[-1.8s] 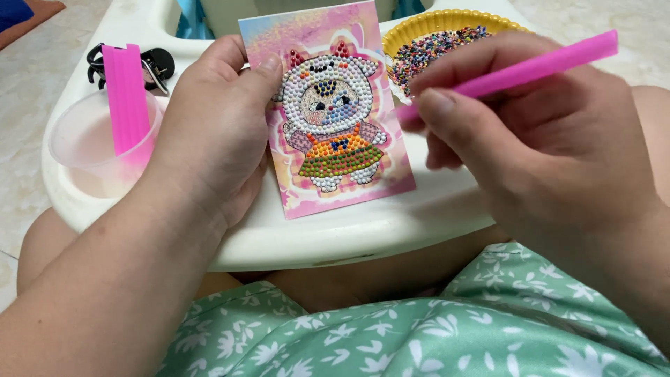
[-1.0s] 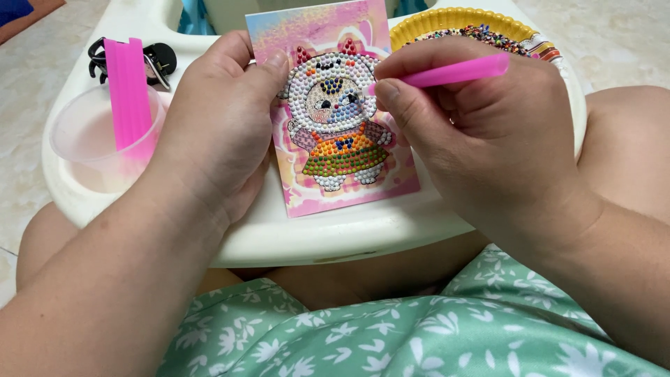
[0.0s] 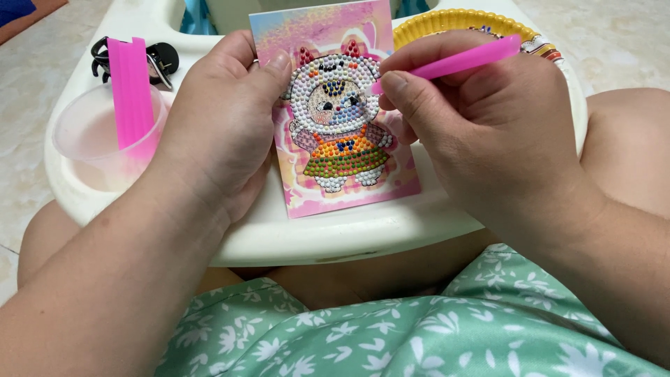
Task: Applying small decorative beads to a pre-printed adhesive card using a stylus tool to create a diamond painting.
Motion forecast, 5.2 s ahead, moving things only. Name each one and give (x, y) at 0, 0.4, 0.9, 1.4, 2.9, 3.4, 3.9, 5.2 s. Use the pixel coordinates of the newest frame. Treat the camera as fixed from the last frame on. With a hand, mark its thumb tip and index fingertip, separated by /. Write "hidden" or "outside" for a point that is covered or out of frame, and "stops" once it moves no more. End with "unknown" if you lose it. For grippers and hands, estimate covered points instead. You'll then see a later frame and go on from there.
pink stylus pen: (443, 67) (438, 70) (457, 60) outside (588, 3) (511, 7) (506, 25) (539, 9)
left hand: (299, 60)/(308, 38) (296, 58)/(308, 40) (295, 58)/(309, 38) (298, 56)/(310, 41) (300, 60)/(305, 52) (303, 67)/(317, 40) (303, 65)/(308, 49) (299, 66)/(310, 45)
right hand: (389, 75)/(384, 81) (389, 79)/(384, 86) (399, 67)/(393, 74) outside/(617, 16) (538, 26)/(518, 36) (524, 8)/(506, 25) outside/(509, 43) outside/(520, 33)

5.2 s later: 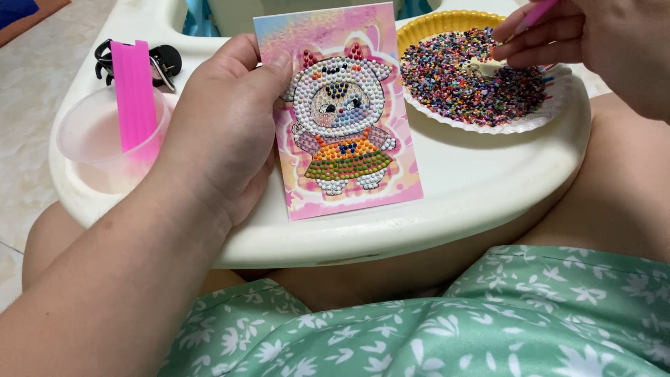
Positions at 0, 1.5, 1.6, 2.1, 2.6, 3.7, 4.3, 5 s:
pink stylus pen: (539, 10) (521, 24) (525, 22) (508, 27) (515, 11) (449, 69) (476, 25) (540, 20)
left hand: (300, 67)/(310, 47) (302, 63)/(313, 45) (301, 60)/(310, 46) (300, 66)/(301, 60) (299, 61)/(310, 52) (296, 63)/(311, 45) (296, 63)/(303, 56) (300, 65)/(317, 45)
right hand: outside/(521, 35) outside/(520, 51) outside/(521, 40) (522, 3)/(507, 51) outside/(524, 36) (401, 76)/(401, 90) outside/(470, 40) outside/(536, 21)

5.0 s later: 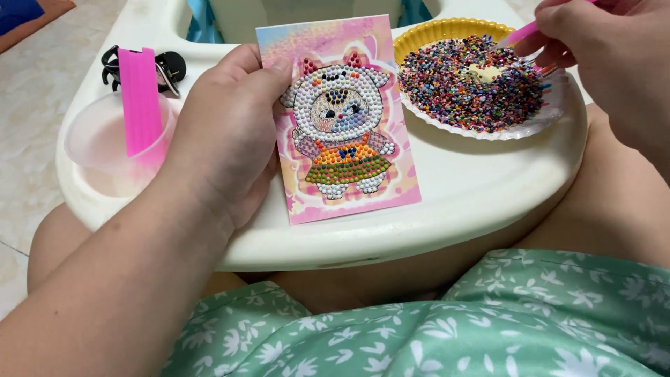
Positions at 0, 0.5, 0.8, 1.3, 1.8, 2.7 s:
pink stylus pen: (531, 28) (508, 36) (508, 35) (516, 44) (459, 86) (447, 84)
left hand: (300, 71)/(316, 51) (302, 71)/(317, 53) (302, 69)/(310, 58) (302, 64)/(310, 64) (303, 64)/(317, 47) (303, 65)/(319, 50)
right hand: (547, 8)/(527, 29) (512, 30)/(494, 52) (502, 34)/(483, 59) (459, 49)/(449, 49) (410, 88)/(409, 84) (401, 91)/(405, 90)

